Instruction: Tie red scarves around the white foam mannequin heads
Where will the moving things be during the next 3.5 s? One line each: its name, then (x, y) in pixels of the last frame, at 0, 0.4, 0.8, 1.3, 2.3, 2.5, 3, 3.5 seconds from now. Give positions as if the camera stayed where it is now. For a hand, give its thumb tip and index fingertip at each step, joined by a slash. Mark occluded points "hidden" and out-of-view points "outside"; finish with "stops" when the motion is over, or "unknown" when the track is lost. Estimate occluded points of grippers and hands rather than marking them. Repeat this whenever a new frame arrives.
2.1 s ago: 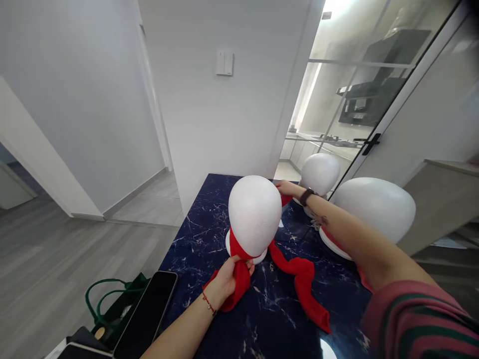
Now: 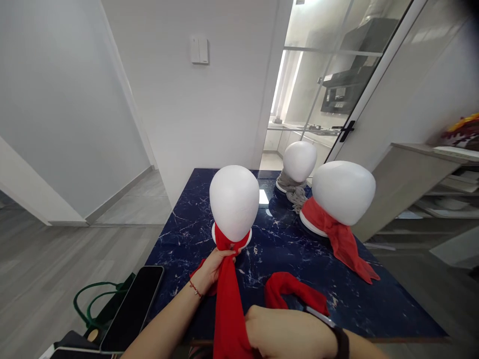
bright red scarf: (228, 271) (243, 251) (222, 243) (225, 243) (241, 255) (244, 258) (249, 265) (232, 267)
left hand: (237, 253)/(236, 246) (238, 253)/(235, 243) (235, 246)/(234, 242) (236, 248)/(236, 243) (234, 242)/(241, 244) (234, 243)/(239, 242) (220, 257)/(223, 256) (227, 274)/(242, 272)

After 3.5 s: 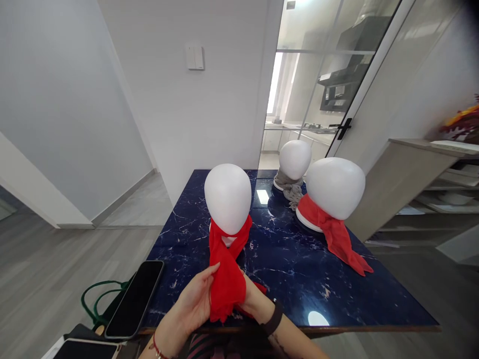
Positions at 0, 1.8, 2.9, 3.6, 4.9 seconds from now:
bright red scarf: (226, 259) (230, 248) (229, 246) (225, 247) (233, 250)
left hand: (221, 265)/(235, 263) (230, 246)/(235, 247) (221, 263)/(210, 256) (225, 261)/(224, 250) (231, 266)/(233, 262)
right hand: (223, 266)/(216, 275) (227, 281)/(223, 285) (247, 247)/(246, 242) (229, 255)/(230, 252) (232, 262)/(228, 252)

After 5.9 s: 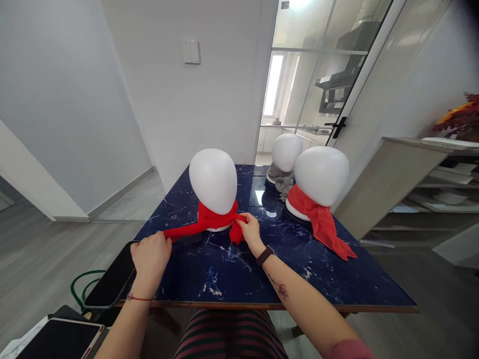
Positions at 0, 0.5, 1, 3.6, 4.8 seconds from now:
bright red scarf: (213, 220) (220, 227) (218, 227) (218, 237) (364, 288)
white foam mannequin head: (213, 182) (213, 182) (213, 182) (219, 181) (392, 230)
left hand: (169, 238)/(164, 246) (224, 248)/(218, 230) (212, 229)/(202, 218) (213, 227)/(211, 210) (348, 285)/(328, 248)
right hand: (237, 218)/(235, 218) (233, 219)/(230, 220) (230, 225)/(227, 226) (223, 227)/(233, 199) unknown

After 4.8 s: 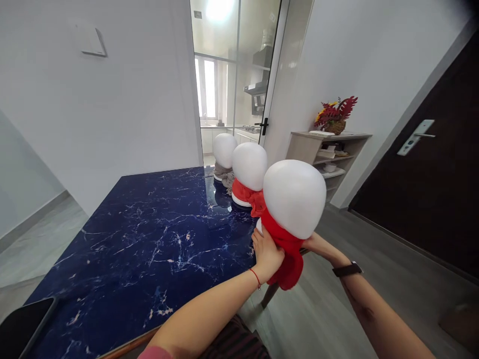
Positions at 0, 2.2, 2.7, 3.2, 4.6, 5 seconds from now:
left hand: (279, 250)/(264, 226) (202, 357)/outside (197, 351)/(197, 358) (201, 357)/(201, 351) (195, 276)/(196, 268) (196, 277)/(195, 268)

